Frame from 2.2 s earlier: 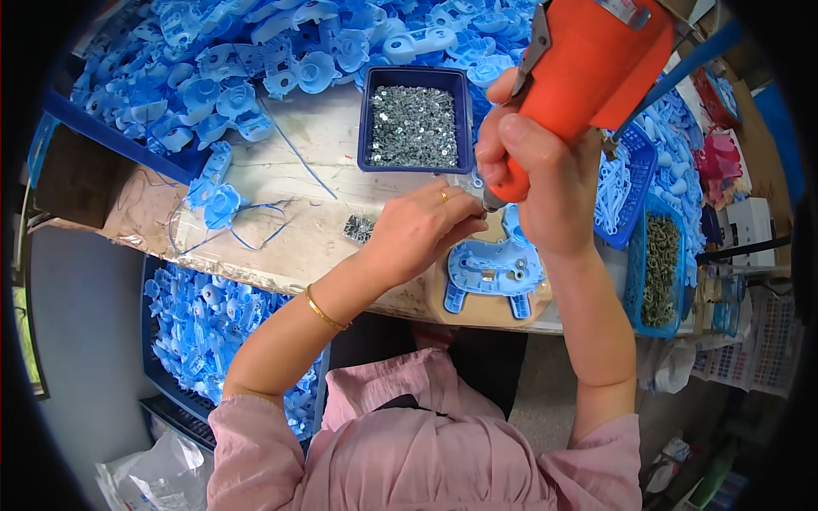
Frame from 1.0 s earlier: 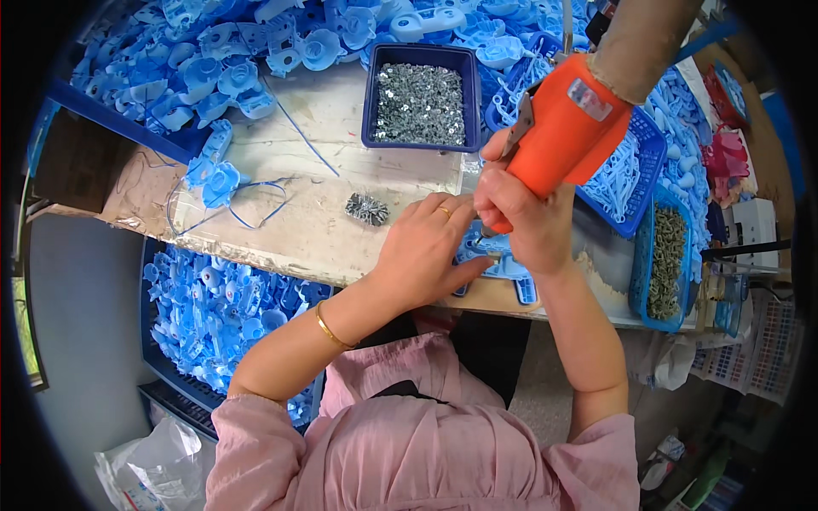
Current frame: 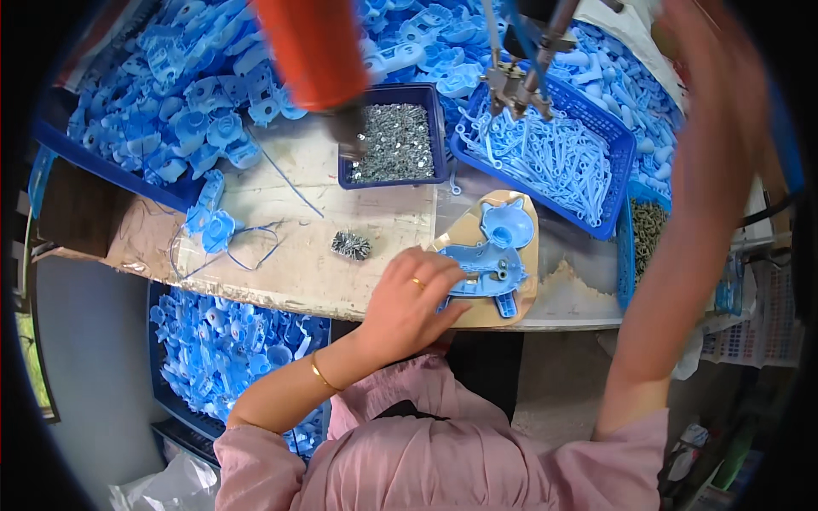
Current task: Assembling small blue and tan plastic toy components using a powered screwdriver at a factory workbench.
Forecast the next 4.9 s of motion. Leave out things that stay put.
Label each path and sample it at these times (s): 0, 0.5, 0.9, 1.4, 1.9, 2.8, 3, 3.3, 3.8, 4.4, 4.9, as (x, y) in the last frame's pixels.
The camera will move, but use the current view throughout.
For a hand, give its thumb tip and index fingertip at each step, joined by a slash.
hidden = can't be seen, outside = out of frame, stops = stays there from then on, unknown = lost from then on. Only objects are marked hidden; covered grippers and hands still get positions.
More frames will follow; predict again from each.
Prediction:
black and silver pneumatic screwdriver: (543, 26) (598, 125) (618, 172) (622, 179) (586, 126) outside stops
blue animal-shaped toy body shell: (488, 262) (494, 258) (505, 259) (499, 266) (498, 256) hidden hidden hidden hidden hidden hidden
small blue toy leg: hidden hidden hidden hidden hidden hidden (624, 175) (574, 276) (480, 279) (457, 274) (468, 282)
left hand: (458, 302)/(461, 267) (484, 273)/(480, 241) (500, 269)/(498, 259) (488, 296)/(489, 262) (489, 301)/(491, 287) (319, 363)/(315, 326) (476, 320)/(504, 279) (532, 306)/(563, 280) (448, 301)/(465, 278) (427, 292)/(440, 272) (434, 298)/(449, 281)
right hand: outside (619, 3)/outside (670, 62)/outside (635, 149)/(617, 157) (668, 13)/(657, 3) (646, 138)/(650, 141) (641, 183)/(640, 182) (584, 287)/(578, 281) (632, 136)/(622, 125) (617, 110)/(624, 93) (594, 105)/(589, 86)

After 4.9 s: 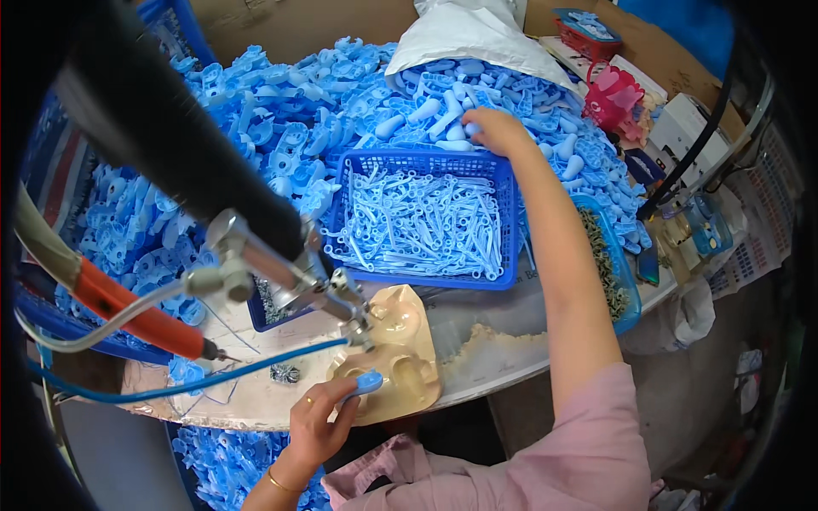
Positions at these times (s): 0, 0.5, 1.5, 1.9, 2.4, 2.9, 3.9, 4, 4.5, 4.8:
blue animal-shaped toy body shell: hidden hidden (187, 324) (260, 395) (399, 343) (394, 347) (399, 349) (399, 350) (384, 347) (384, 347)
small blue toy leg: (470, 129) (431, 311) (421, 377) (376, 391) (420, 386) stops
thin blue plastic link rod: hidden hidden hidden hidden hidden hidden hidden hidden (402, 365) (390, 377)
left hand: (351, 400)/(351, 385) (363, 409)/(363, 388) (197, 345)/(187, 336) (264, 442)/(246, 427) (353, 411)/(320, 361) (369, 402)/(342, 354) (380, 387)/(371, 352) (380, 388)/(371, 353) (410, 384)/(403, 360) (393, 385)/(403, 380)
right hand: (475, 139)/(464, 123) (420, 306)/(408, 287) (397, 367)/(392, 360) (353, 411)/(322, 402) (422, 382)/(396, 374) (414, 385)/(390, 370) (437, 243)/(442, 237) (438, 237)/(444, 232) (416, 392)/(418, 380) (594, 288)/(597, 281)

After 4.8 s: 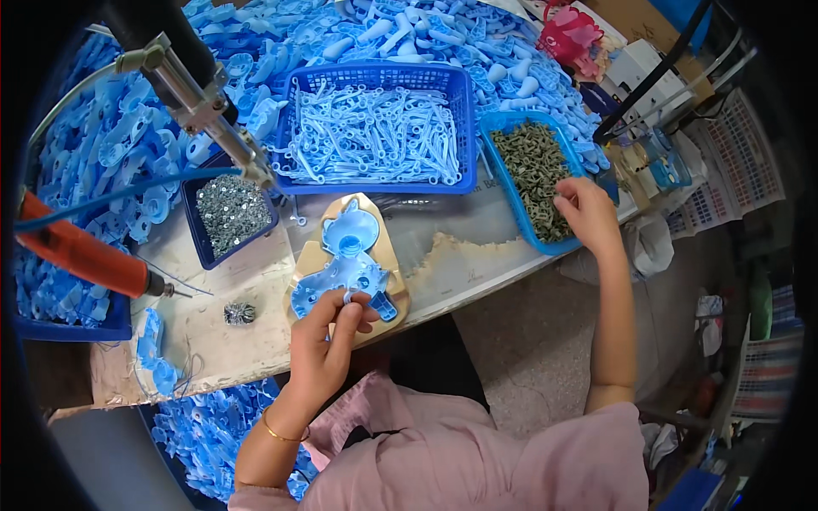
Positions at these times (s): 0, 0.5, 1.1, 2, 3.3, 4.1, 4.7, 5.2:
orange electric screwdriver: (83, 255) (83, 255) (83, 255) (83, 255) (82, 227) (209, 106) (217, 114) (225, 141)
blue animal-shaped toy body shell: (343, 271) (343, 271) (343, 271) (338, 283) (292, 302) stops
thin blue plastic link rod: (349, 295) (360, 290) (384, 297) (335, 291) (299, 301) (299, 301) (299, 301) hidden
small olive-tan plastic piece: hidden (546, 180) (374, 289) (354, 280) (345, 283) stops
left hand: (354, 306)/(364, 300) (356, 302)/(365, 292) (386, 299)/(371, 295) (326, 307)/(305, 276) (287, 295)/(275, 292) (238, 219)/(231, 223) (289, 264)/(283, 256) (313, 283)/(302, 274)
right hand: (553, 199)/(555, 193) (541, 180)/(542, 179) (390, 279)/(388, 277) (367, 273)/(364, 257) (67, 268)/(70, 203) (191, 187)/(195, 159) (185, 220)/(188, 193) (193, 240)/(197, 223)

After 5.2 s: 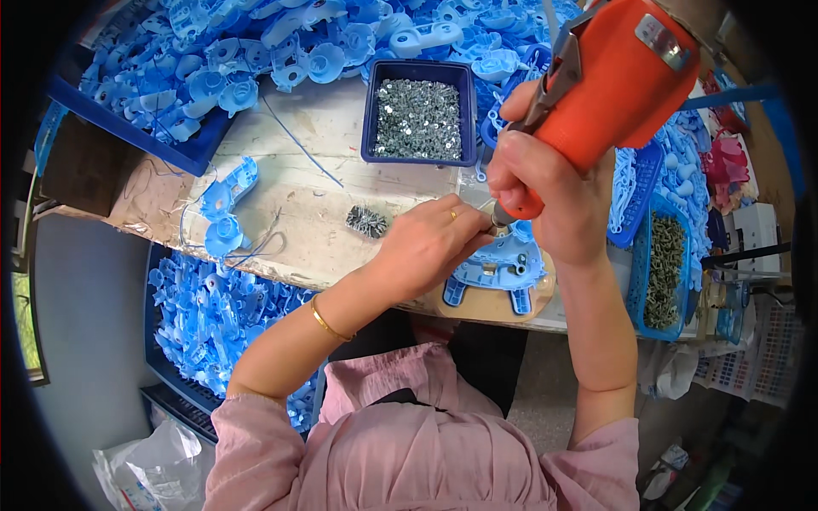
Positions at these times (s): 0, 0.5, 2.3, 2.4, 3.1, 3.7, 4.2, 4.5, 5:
orange electric screwdriver: (601, 96) (556, 142) hidden hidden outside stops
black and silver pneumatic screwdriver: (539, 45) (539, 45) (657, 145) (656, 148) (653, 177) (606, 36) outside stops
blue animal-shaped toy body shell: (498, 262) (488, 265) (541, 261) (541, 262) (530, 263) (541, 289) hidden hidden hidden
small blue toy leg: (520, 300) (520, 300) (520, 300) (520, 300) (520, 300) (476, 346) hidden hidden hidden
small blue toy leg: hidden hidden hidden hidden hidden hidden (664, 166) (617, 232) (509, 283)
left hand: (484, 243)/(480, 229) (478, 277)/(476, 214) (527, 256)/(519, 244) (527, 255)/(519, 246) (513, 296)/(516, 249) (461, 321)/(460, 305) (222, 355)/(208, 318) (464, 329)/(490, 278) (511, 302)/(523, 277)
right hand: (503, 139)/(499, 124) (481, 185)/(480, 159) (725, 105)/(730, 63) (726, 109)/(735, 64) (698, 188)/(668, 149) (734, 79)/(714, 64) (661, 170)/(660, 159) (628, 239)/(630, 226) (701, 281)/(705, 268)

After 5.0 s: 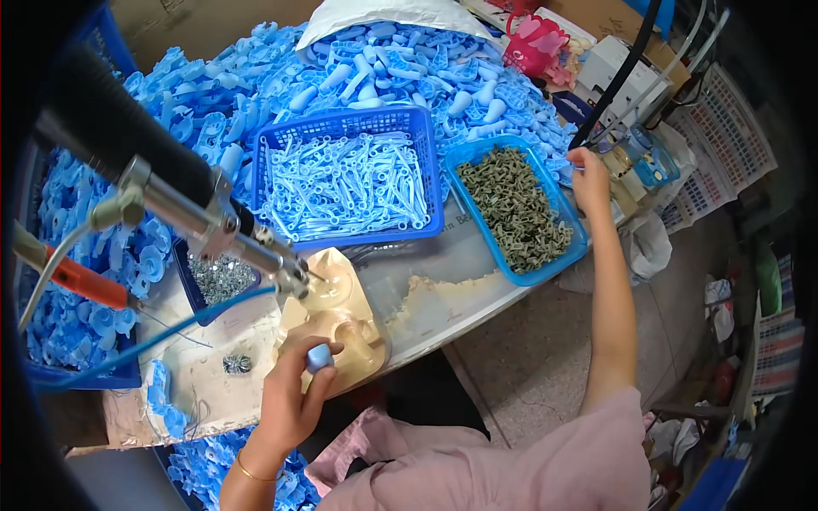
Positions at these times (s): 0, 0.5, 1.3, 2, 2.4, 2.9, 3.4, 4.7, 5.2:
blue animal-shaped toy body shell: (164, 399) (164, 399) (164, 399) (164, 399) (164, 399) (164, 399) (164, 399) (146, 382) (278, 398)
small blue toy leg: (320, 358) (328, 373) (327, 377) (335, 378) (310, 371) (319, 374) (297, 373) (310, 361) (310, 364)
small blue toy leg: hidden hidden hidden hidden hidden hidden (455, 96) (359, 352) hidden
left hand: (335, 369)/(327, 346) (332, 387)/(331, 363) (333, 390)/(330, 368) (340, 391)/(336, 368) (320, 386)/(311, 363) (330, 386)/(321, 364) (304, 396)/(301, 379) (160, 387)/(156, 383) (295, 404)/(283, 397)
right hand: (575, 170)/(569, 157) (566, 198)/(568, 191) (563, 163)/(562, 154) (501, 115)/(489, 99) (494, 110)/(504, 102) (462, 113)/(465, 96) (451, 98)/(451, 92) (349, 350)/(339, 350) (304, 377)/(254, 385)

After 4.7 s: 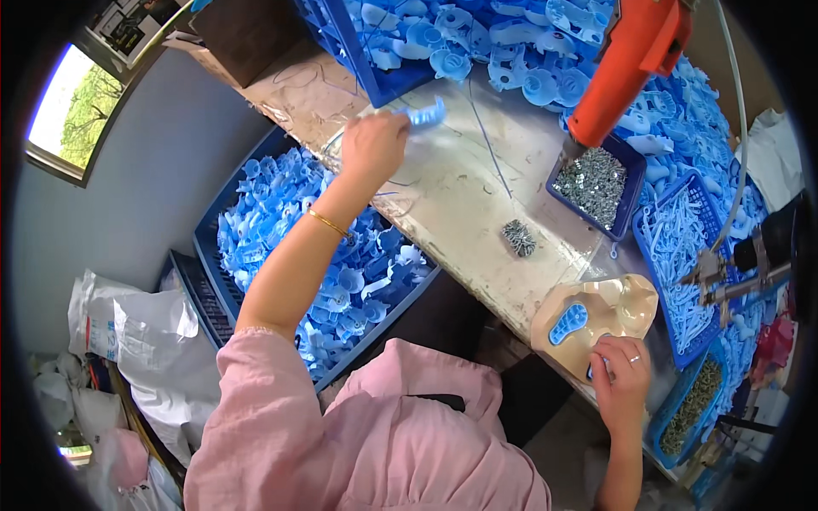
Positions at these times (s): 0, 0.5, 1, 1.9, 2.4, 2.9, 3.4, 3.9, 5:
blue animal-shaped toy body shell: (412, 119) (582, 340) (611, 320) (611, 333) (609, 331) (601, 313) stops
thin blue plastic link rod: hidden hidden hidden hidden (714, 298) (626, 349) (623, 358) (630, 362) (619, 362)
small olive-tan plastic piece: hidden hidden hidden hidden hidden hidden (682, 386) (689, 376) (627, 365)
left hand: (407, 136)/(404, 128) (564, 350)/(575, 340) (553, 336)/(585, 283) (573, 345)/(605, 319) (578, 340)/(607, 315) (616, 358)/(628, 344) (615, 366)/(622, 360) (625, 368)/(626, 365) (609, 364)/(607, 353)
right hand: (599, 359)/(600, 352) (592, 347)/(607, 324) (592, 357)/(597, 329) (679, 307)/(680, 306) (722, 300)/(717, 291) (652, 370)/(646, 359) (683, 389)/(686, 385) (695, 378)/(693, 373) (627, 367)/(630, 360)

